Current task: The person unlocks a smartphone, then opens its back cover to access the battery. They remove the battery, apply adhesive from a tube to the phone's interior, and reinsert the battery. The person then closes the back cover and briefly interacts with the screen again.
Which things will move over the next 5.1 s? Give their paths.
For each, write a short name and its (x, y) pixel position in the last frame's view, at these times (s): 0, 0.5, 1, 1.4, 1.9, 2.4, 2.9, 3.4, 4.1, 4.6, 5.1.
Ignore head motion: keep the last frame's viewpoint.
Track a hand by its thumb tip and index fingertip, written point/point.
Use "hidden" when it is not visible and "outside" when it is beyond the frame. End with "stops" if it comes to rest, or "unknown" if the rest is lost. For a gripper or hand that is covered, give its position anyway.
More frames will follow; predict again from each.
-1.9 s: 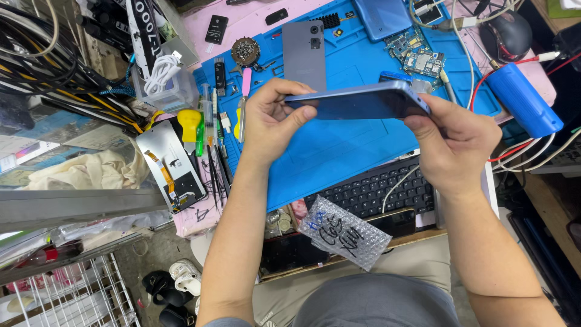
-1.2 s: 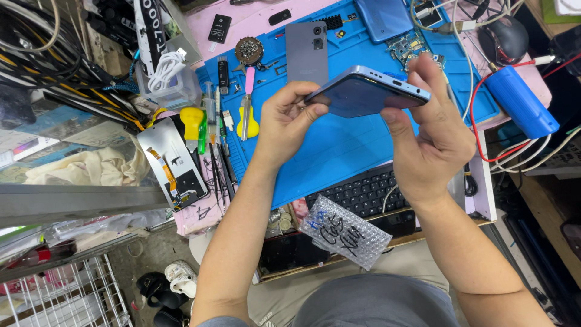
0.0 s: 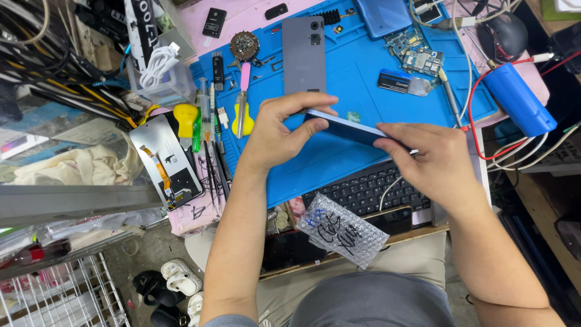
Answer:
blue-framed smartphone with black screen: (354, 131) (356, 134) (361, 132) (358, 125) (347, 81) (335, 91) (362, 82) (361, 87) (341, 112) (333, 125) (338, 112)
left hand: (326, 124)/(332, 98) (343, 139)/(348, 123) (337, 132)/(341, 117) (335, 134)/(339, 109) (324, 101)/(325, 82) (316, 101)/(317, 78) (341, 140)/(350, 121) (345, 132)/(351, 92) (311, 102)/(305, 61) (313, 110)/(309, 87) (315, 108)/(304, 62)
right hand: (379, 142)/(380, 124) (367, 145)/(366, 125) (401, 143)/(398, 124) (399, 123)/(397, 106) (354, 101)/(347, 82) (385, 85)/(331, 80) (397, 76)/(353, 71) (397, 83)/(356, 76) (380, 101)/(327, 109) (376, 123)/(319, 125) (376, 104)/(325, 108)

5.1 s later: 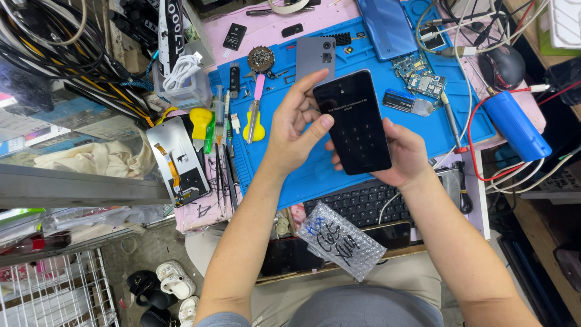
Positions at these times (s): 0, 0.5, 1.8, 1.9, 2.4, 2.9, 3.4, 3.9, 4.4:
blue-framed smartphone with black screen: (353, 123) (356, 118) (379, 103) (378, 104) (376, 109) (378, 107) (371, 111) stops
left hand: (332, 118)/(324, 73) (334, 122)/(321, 64) (356, 165)/(363, 150) (353, 165)/(359, 148) (355, 140)/(352, 99) (351, 147)/(364, 127) (363, 151)/(380, 126) (353, 150)/(362, 132) (361, 151)/(377, 132)
right hand: (391, 117)/(340, 118) (393, 110)/(343, 111) (411, 101)/(370, 92) (410, 101)/(369, 93) (411, 103)/(367, 94) (417, 103)/(371, 95) (410, 108)/(367, 97) stops

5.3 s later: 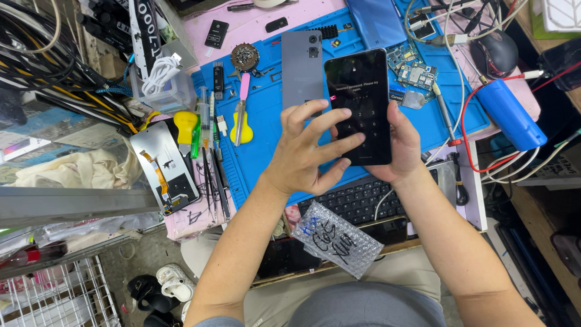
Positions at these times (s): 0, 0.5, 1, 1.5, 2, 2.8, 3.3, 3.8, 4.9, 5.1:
left hand: (347, 162)/(360, 142) (352, 167)/(366, 147) (354, 175)/(361, 158) (352, 173)/(357, 155) (355, 176)/(365, 159) (341, 151)/(344, 143) (327, 134)/(331, 129) (324, 131)/(328, 125) (321, 116)/(323, 92) (319, 118)/(321, 92)

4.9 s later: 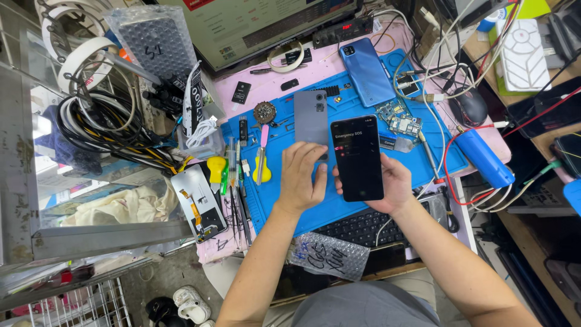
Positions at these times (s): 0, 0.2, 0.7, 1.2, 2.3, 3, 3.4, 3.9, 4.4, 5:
blue-framed smartphone with black screen: (358, 159) (358, 158) (362, 154) (363, 150) (361, 152) (361, 152) (361, 154) (361, 156) (362, 153) (363, 148)
left hand: (323, 165)/(324, 148) (322, 166)/(323, 148) (354, 206)/(361, 191) (354, 209)/(363, 193) (356, 195)/(361, 182) (353, 198)/(364, 181) (347, 189)/(350, 160) (350, 189)/(353, 157) (337, 177)/(341, 158) (345, 194)/(351, 175)
right hand: (387, 151)/(343, 150) (386, 149)/(343, 151) (389, 149)/(358, 146) (390, 145)/(355, 143) (386, 147)/(354, 144) (386, 148)/(355, 144) (387, 149)/(354, 146) (387, 149)/(353, 147) (388, 148)/(353, 145) (390, 140)/(355, 139)

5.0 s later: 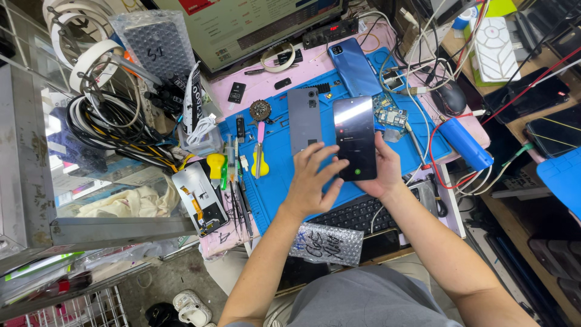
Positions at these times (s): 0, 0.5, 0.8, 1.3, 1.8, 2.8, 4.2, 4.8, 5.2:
blue-framed smartphone with black screen: (355, 139) (360, 135) (364, 137) (337, 153) (358, 155) (359, 173) (339, 161) (335, 158) (334, 158)
left hand: (341, 181)/(346, 163) (331, 181)/(334, 160) (328, 168)/(324, 144) (345, 167)/(318, 120) (360, 182)/(320, 139) (352, 219)/(355, 184) (330, 178)/(312, 113) (325, 173)/(306, 112) (325, 174)/(310, 115)
right hand: (380, 131)/(347, 131) (387, 126)/(348, 128) (397, 132)/(351, 129) (346, 178)/(339, 145) (380, 171)/(350, 146) (399, 190)/(351, 176) (365, 143)/(321, 154) (358, 140)/(315, 151) (356, 147)/(318, 152)

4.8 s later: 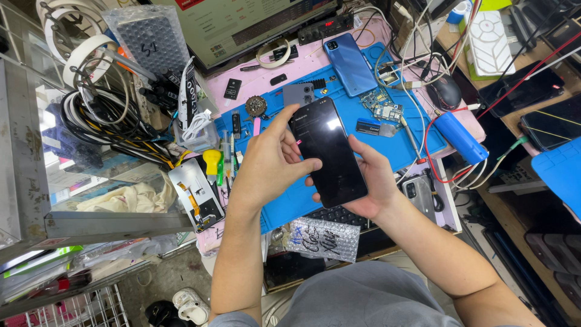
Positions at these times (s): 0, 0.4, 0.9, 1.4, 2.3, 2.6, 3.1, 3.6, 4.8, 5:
blue-framed smartphone with black screen: (330, 153) (328, 153) (329, 156) (306, 145) (303, 147) (303, 151) (303, 151) (305, 152) (307, 159) (305, 159)
left hand: (319, 168)/(300, 106) (319, 169)/(304, 110) (317, 174)/(284, 94) (283, 131)/(283, 122) (261, 127)/(274, 115) (254, 130)/(275, 119) (260, 130)/(274, 117) (260, 132)/(277, 117) (266, 132)/(283, 121) (278, 129)/(288, 121)
right hand: (353, 134)/(310, 146) (350, 142)/(313, 147) (340, 168)/(311, 154) (337, 171)/(316, 153) (338, 181)/(326, 158) (345, 178)/(323, 162) (345, 178)/(322, 163) (348, 171)/(326, 160) (344, 176)/(318, 171) (343, 177)/(320, 169)

